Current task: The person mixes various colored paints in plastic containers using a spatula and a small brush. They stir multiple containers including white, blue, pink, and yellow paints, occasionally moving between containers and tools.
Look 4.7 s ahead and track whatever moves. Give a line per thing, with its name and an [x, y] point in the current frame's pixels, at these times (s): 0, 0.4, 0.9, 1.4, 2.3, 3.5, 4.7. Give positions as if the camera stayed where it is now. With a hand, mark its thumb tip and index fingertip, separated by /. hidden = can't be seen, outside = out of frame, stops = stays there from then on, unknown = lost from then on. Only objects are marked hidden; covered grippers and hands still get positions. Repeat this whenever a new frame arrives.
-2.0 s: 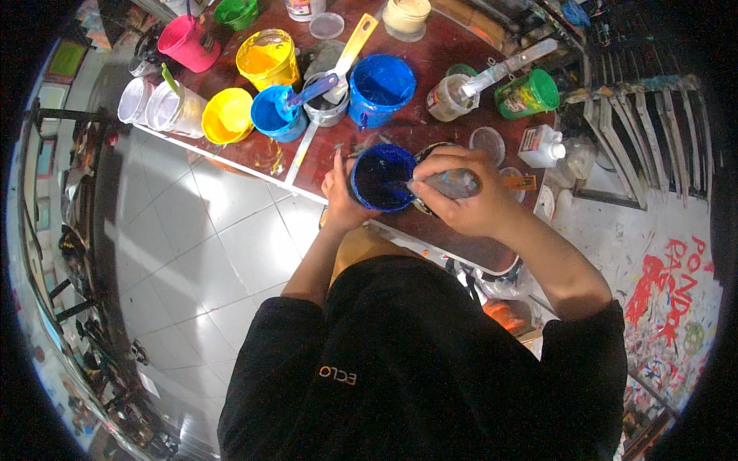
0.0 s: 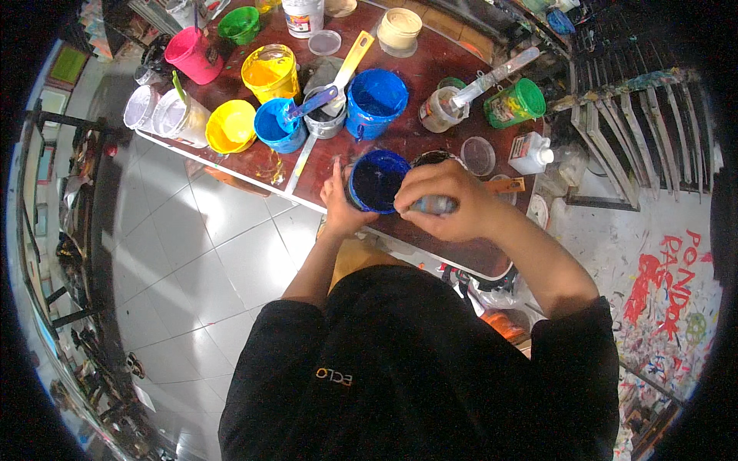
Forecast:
gray paint-stained spatula: [420, 203] [411, 174] [423, 176] [423, 177] [443, 153] stops
left hand: [376, 214]/[332, 160] [376, 211]/[334, 158] [375, 207]/[333, 154] [367, 204]/[335, 147] [365, 202]/[322, 143] [233, 225]/[248, 212] [231, 183]/[240, 176]
right hand: [409, 213]/[405, 205] [390, 181]/[392, 171] [403, 177]/[408, 170] [404, 171]/[411, 167] [500, 169]/[520, 139] [425, 193]/[420, 169] [296, 178]/[320, 159]

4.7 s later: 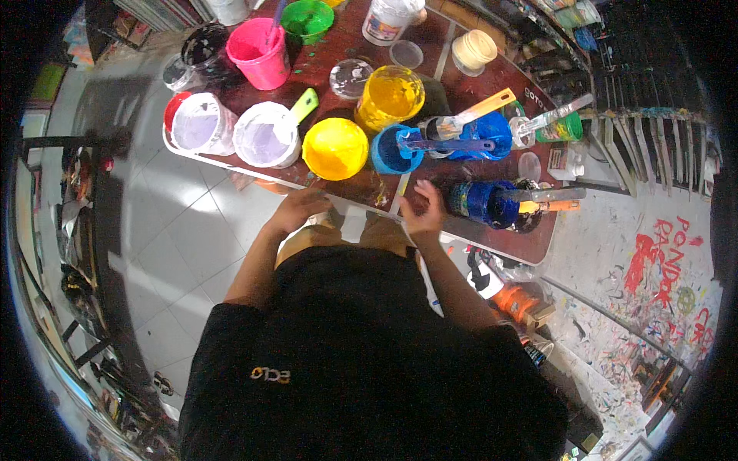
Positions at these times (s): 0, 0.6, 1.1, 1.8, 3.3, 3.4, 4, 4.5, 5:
light blue paint container: [395, 150] [398, 150] [386, 191] [382, 188] stops
purple plastic spatula: [447, 145] [447, 145] [447, 145] [447, 145] [418, 190] [419, 189] [417, 190] [428, 198] [420, 213]
left hand: [323, 206]/[325, 195] [291, 226]/[288, 209] [334, 234]/[333, 208] [390, 216]/[350, 198] [401, 197]/[352, 188] [400, 197]/[352, 187] [399, 197]/[353, 185] [398, 201]/[351, 183] [394, 201]/[349, 182]
right hand: [398, 199]/[421, 181] [370, 163]/[414, 149] [366, 207]/[406, 180] [444, 180]/[457, 164] [415, 182]/[411, 179] [415, 183]/[412, 179] [411, 185]/[408, 180] [423, 197]/[419, 191] [416, 210]/[412, 203]

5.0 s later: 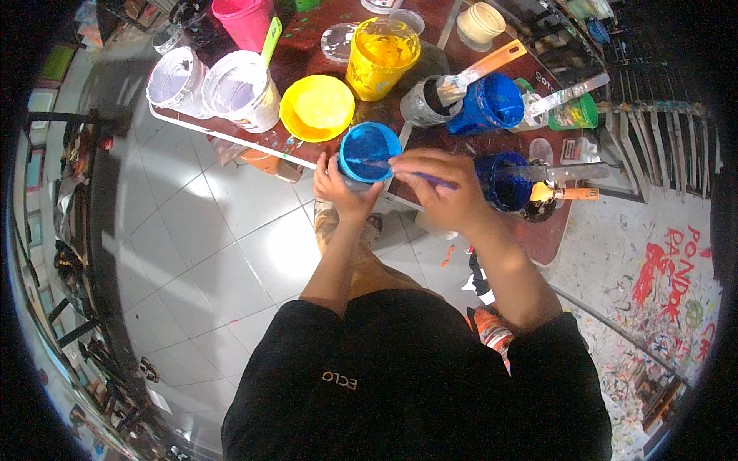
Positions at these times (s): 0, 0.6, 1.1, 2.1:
purple plastic spatula: [406, 172] [397, 149] [396, 155] [411, 125]
right hand: [403, 173]/[399, 163] [393, 153]/[389, 148] [391, 160]/[382, 152] [401, 123]/[398, 118]

